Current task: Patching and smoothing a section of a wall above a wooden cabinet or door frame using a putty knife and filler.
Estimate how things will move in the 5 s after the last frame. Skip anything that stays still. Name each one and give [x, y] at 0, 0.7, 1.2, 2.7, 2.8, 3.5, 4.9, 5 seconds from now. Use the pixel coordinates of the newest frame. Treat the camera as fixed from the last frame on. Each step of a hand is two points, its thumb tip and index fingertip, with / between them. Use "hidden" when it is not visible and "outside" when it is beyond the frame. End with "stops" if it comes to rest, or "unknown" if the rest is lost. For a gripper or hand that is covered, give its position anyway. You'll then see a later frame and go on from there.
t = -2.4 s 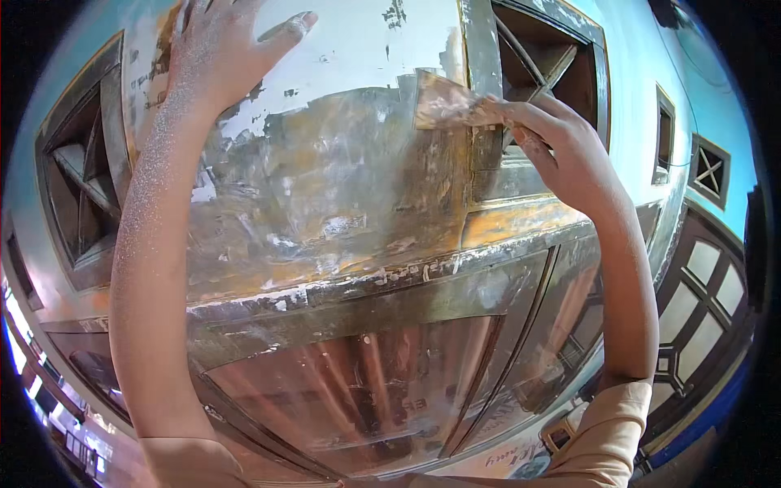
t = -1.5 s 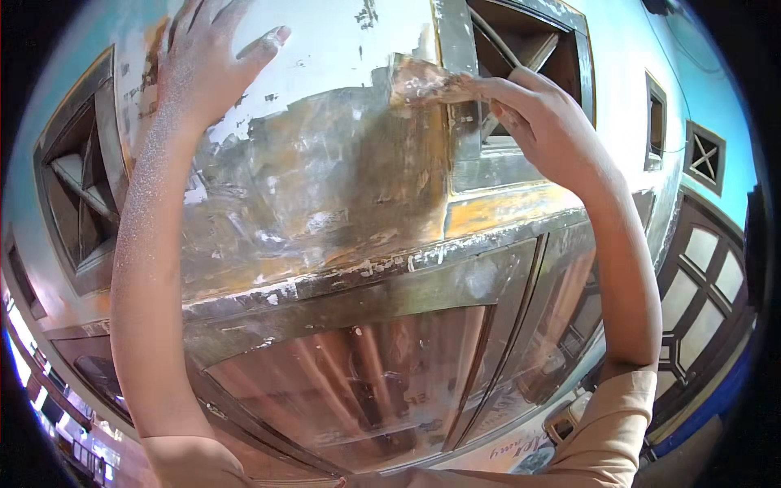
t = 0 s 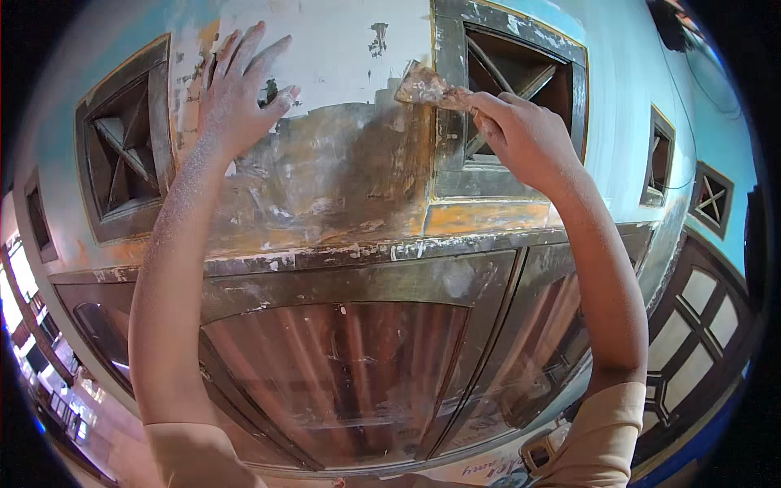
putty knife with yellow handle: [447, 95] [457, 74] [452, 60] [368, 127] [362, 124] [214, 219] [256, 246] [254, 229]
left hand: [289, 86]/[286, 36] [261, 88]/[256, 36] [255, 87]/[250, 40] [374, 160]/[371, 140] [370, 155]/[369, 143] [214, 239]/[213, 219] [252, 263]/[271, 267] [249, 252]/[270, 258]
right hand: [486, 116]/[470, 96] [477, 72]/[475, 65] [464, 56]/[481, 52] [376, 156]/[368, 150] [369, 154]/[360, 145] [375, 62]/[378, 37] [394, 48]/[403, 30] [397, 47]/[405, 29]

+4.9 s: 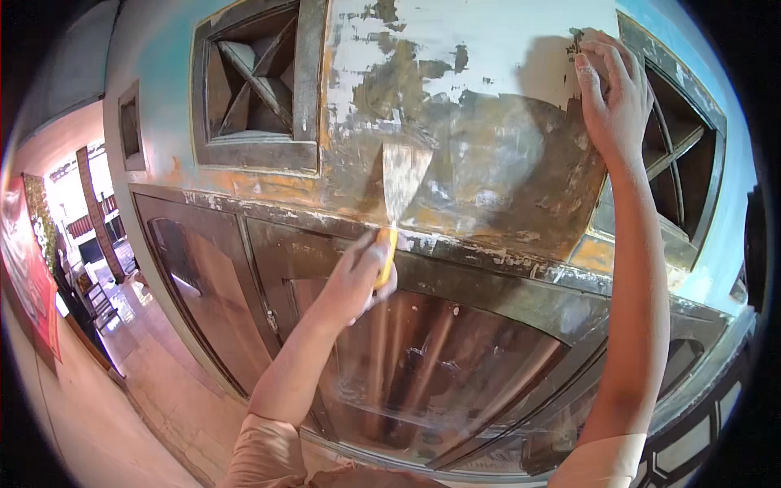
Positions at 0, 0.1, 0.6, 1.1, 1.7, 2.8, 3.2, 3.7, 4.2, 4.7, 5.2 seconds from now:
putty knife with yellow handle: [394, 217] [397, 198] [401, 210] [406, 180] [360, 205] [353, 215] [347, 215] [344, 256] [345, 210] [355, 234] [383, 278]
left hand: [386, 234]/[402, 244] [387, 221]/[404, 234] [392, 221]/[411, 233] [400, 199]/[417, 216] [352, 225]/[373, 237] [343, 224]/[365, 238] [336, 225]/[359, 240] [334, 263]/[355, 276] [334, 226]/[356, 241] [342, 248]/[364, 263] [375, 289]/[390, 302]
right hand: [583, 60]/[591, 44] [586, 60]/[593, 45] [580, 72]/[589, 50] [576, 81]/[589, 53] [580, 105]/[590, 67] [587, 118]/[599, 81] [590, 120]/[600, 84] stops

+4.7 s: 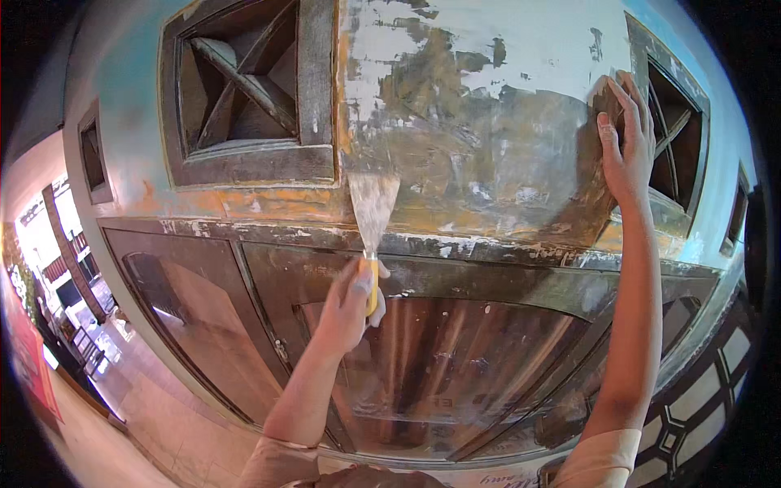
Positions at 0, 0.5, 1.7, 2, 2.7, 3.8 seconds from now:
putty knife with yellow handle: [371, 246] [405, 289] [355, 249] [362, 260] [377, 258] [362, 183]
left hand: [360, 265]/[383, 277] [401, 303]/[415, 313] [333, 257]/[321, 255] [338, 268]/[326, 262] [351, 264]/[337, 256] [342, 185]/[322, 182]
right hand: [600, 109]/[610, 76] [602, 112]/[611, 78] [603, 114]/[613, 82] [611, 117]/[618, 85] [614, 118]/[618, 88] [609, 123]/[614, 93]

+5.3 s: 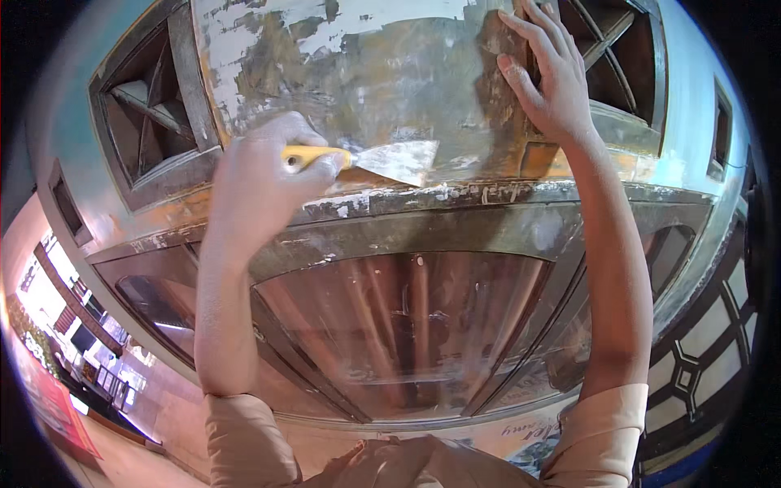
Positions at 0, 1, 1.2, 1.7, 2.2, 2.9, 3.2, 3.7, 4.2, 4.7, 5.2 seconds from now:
putty knife with yellow handle: [359, 159] [231, 135] [231, 161] [237, 174] [232, 122] [227, 117] outside outside outside outside [162, 9]
left hand: [322, 160]/[305, 148] [210, 156]/[195, 153] [229, 193]/[210, 167] [239, 202]/[221, 165] [235, 142]/[233, 162] [228, 126]/[227, 142] [203, 1]/[197, 29] outside outside outside/[160, 11] [138, 26]/[133, 27]
right hand: [509, 59]/[510, 14] [512, 76]/[511, 32] [513, 79]/[514, 34] unknown

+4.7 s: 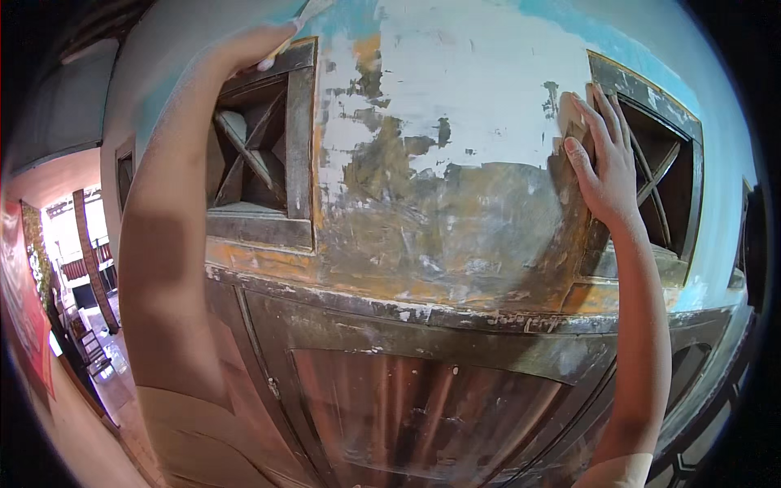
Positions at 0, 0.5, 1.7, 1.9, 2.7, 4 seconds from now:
putty knife with yellow handle: [300, 21] [274, 52] [326, 24] [385, 14] [328, 10] [352, 53]
left hand: [291, 22]/[273, 53] [250, 59]/[243, 56] [300, 28]/[300, 25] [353, 19]/[346, 12] [294, 14]/[297, 3] [330, 52]/[321, 51]
right hand: [566, 136]/[572, 93] [569, 135]/[575, 95] [566, 134]/[571, 95] [566, 136]/[572, 96] [564, 138]/[570, 97] [567, 153]/[578, 110]

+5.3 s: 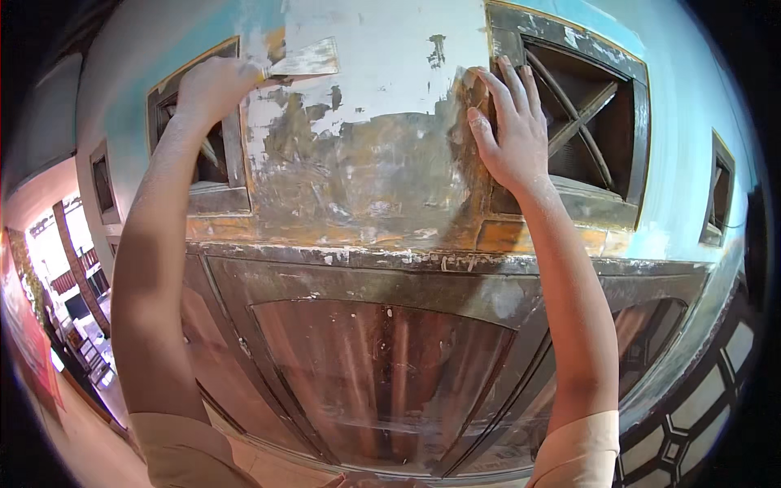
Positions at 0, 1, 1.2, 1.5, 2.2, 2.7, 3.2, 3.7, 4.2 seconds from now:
putty knife with yellow handle: [275, 68] [273, 78] [289, 76] [313, 103] [283, 226] [256, 117] [277, 54] [306, 28] [317, 5]
left hand: [251, 73]/[237, 78] [252, 80]/[237, 89] [264, 77]/[248, 89] [299, 109]/[273, 120] [267, 240]/[281, 252] [245, 133]/[257, 158] [269, 70]/[279, 95] [290, 13]/[291, 43] outside/[301, 23]
right hand: [476, 108]/[484, 67] [487, 110]/[494, 70] [485, 110]/[495, 71] [491, 114]/[501, 75] [493, 122]/[503, 83] [488, 123]/[500, 82] [488, 127]/[501, 87] [482, 136]/[496, 93] [484, 146]/[497, 101]

